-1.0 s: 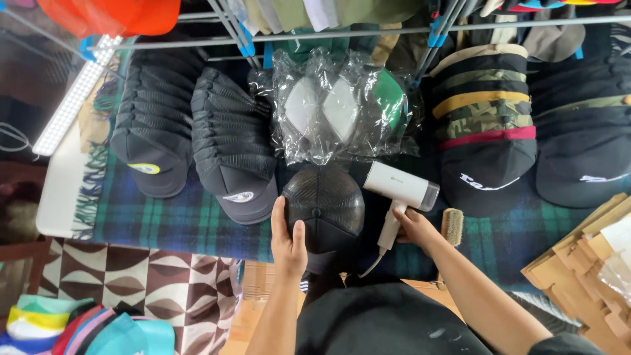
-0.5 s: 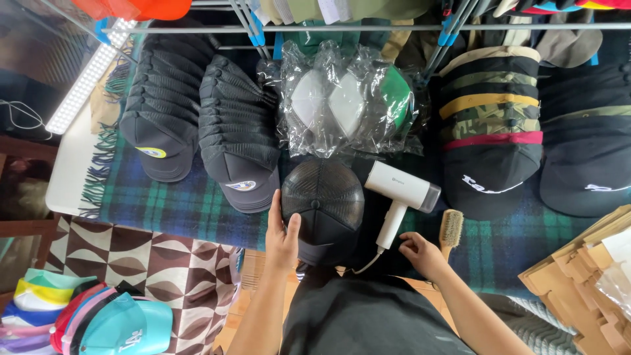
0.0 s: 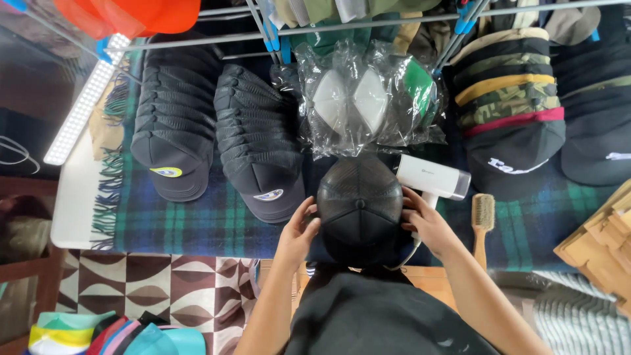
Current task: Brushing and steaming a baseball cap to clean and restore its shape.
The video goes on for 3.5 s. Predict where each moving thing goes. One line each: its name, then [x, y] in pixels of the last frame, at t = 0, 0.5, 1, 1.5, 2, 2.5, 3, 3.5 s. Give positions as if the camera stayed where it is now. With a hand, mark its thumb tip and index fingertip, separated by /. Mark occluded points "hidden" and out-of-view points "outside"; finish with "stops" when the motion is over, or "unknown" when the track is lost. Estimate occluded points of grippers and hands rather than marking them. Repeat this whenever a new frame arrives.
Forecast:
black mesh baseball cap: [360, 210] [357, 218] [390, 309] [358, 247] [363, 236] [377, 240] [382, 229] [309, 218]
left hand: [316, 220]/[310, 198] [325, 224]/[315, 184] [347, 306]/[337, 292] [328, 227]/[330, 227] [319, 219]/[332, 220] [325, 232]/[338, 237] [332, 235]/[348, 234] [264, 229]/[281, 239]
right hand: [406, 215]/[403, 190] [414, 218]/[419, 185] [449, 276]/[438, 274] [409, 216]/[407, 210] [411, 205]/[398, 210] [417, 207]/[400, 214] [414, 190]/[393, 196] [360, 224]/[343, 209]

